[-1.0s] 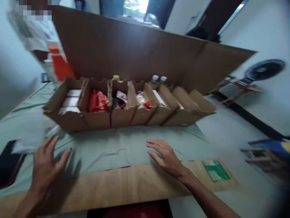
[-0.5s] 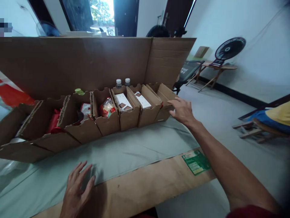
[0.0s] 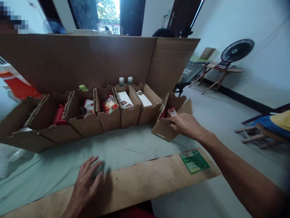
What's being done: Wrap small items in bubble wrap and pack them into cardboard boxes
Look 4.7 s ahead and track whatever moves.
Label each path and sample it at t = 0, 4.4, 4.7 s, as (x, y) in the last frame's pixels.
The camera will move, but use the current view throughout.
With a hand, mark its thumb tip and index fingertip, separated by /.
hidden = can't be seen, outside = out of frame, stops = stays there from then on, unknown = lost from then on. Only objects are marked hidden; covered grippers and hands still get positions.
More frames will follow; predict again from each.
left hand: (99, 171)/(102, 163) (0, 159)/outside outside

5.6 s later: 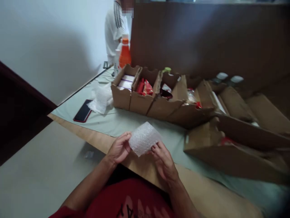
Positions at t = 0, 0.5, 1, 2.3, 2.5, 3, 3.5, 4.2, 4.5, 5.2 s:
cardboard box with snack packets: (236, 151) (236, 151) (236, 151) (274, 166) (271, 161) stops
bubble wrap strip: (144, 139) (193, 160) (163, 172) (194, 156) (194, 156) (174, 159) (176, 165) (183, 147) (188, 148) (178, 150)
left hand: (132, 135)/(130, 138) (144, 148)/(141, 136) (148, 147)/(153, 138) (233, 174)/(233, 144) (208, 159)/(212, 140) (147, 157)/(152, 156) (151, 154)/(154, 155) (169, 158)/(172, 159) (154, 147)/(161, 145) (145, 146)/(147, 137)
right hand: (155, 146)/(150, 137) (180, 169)/(173, 169) (177, 191)/(167, 185) outside outside (178, 166)/(172, 160) (182, 159)/(182, 163) (181, 156)/(177, 150) (192, 165)/(188, 159) (191, 159)/(189, 151)

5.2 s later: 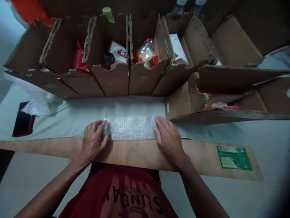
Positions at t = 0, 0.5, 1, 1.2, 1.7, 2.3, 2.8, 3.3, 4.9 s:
bubble wrap strip: (131, 128) (135, 141) (134, 142) (136, 143) (133, 127) (131, 130) (129, 128) (129, 142) (193, 119)
left hand: (108, 132)/(109, 122) (111, 120)/(114, 113) (113, 162)/(126, 151) (121, 158)/(132, 149) (122, 136)/(123, 125) (126, 145)/(127, 132) (120, 134)/(119, 126) (128, 145)/(130, 140) unknown
right hand: (156, 127)/(154, 119) (153, 153)/(158, 136) (143, 163)/(138, 158) (145, 161)/(139, 156) (150, 142)/(145, 131) (139, 141)/(132, 140) (135, 137)/(131, 134) (136, 148)/(137, 136) (205, 113)/(218, 116)

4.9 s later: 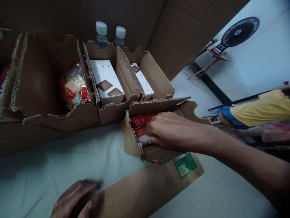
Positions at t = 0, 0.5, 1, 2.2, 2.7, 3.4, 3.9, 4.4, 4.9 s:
cardboard box with snack packets: (161, 133) (161, 133) (163, 160) hidden (198, 177) (191, 94) hidden hidden hidden
cardboard box with white carton: (147, 76) (147, 76) (147, 76) (147, 76) (147, 76) (147, 76) (147, 76) (159, 110) (194, 163)
bubble wrap strip: (144, 139) (165, 171) (165, 171) (165, 171) (165, 171) hidden hidden hidden hidden
right hand: (148, 138)/(156, 143) (240, 131)/(232, 117) (190, 170)/(176, 152) unknown

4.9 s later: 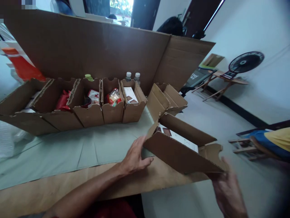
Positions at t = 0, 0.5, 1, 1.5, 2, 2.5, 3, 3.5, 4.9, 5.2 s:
cardboard box with white carton: (184, 145) (161, 122) (158, 119) stops
bubble wrap strip: (6, 142) (6, 142) (6, 142) outside outside outside (108, 155) (108, 154) (104, 156) (107, 155)
left hand: (147, 158)/(145, 135) (138, 150)/(136, 131) (82, 156)/(85, 147) (21, 145)/(16, 137) outside outside (75, 150)/(75, 139) (90, 162)/(94, 149) (78, 174)/(82, 162) (97, 172)/(101, 150)
right hand: (213, 172)/(220, 158) (171, 132)/(175, 126) (108, 162)/(107, 156) (77, 174)/(72, 170) (68, 171)/(64, 145) (99, 210)/(100, 204) (138, 146)/(139, 143) (102, 163)/(99, 152) (130, 165)/(128, 158) (106, 165)/(103, 151)

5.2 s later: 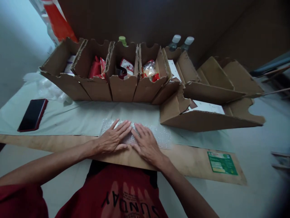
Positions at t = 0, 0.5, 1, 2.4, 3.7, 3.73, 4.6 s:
bubble wrap strip: (136, 133) (140, 134) (136, 138) (131, 126) (128, 127) (129, 127) (127, 133)
left hand: (127, 146)/(132, 128) (115, 140)/(121, 129) (104, 130)/(105, 128) (121, 141)/(123, 128) (123, 131)/(123, 125) (123, 132)/(123, 125) (120, 142)/(121, 134)
right hand: (134, 142)/(133, 129) (171, 146)/(168, 138) (167, 142)/(167, 140) (138, 153)/(131, 146) (133, 142)/(130, 135) (133, 142)/(130, 135) (129, 137)/(127, 132)

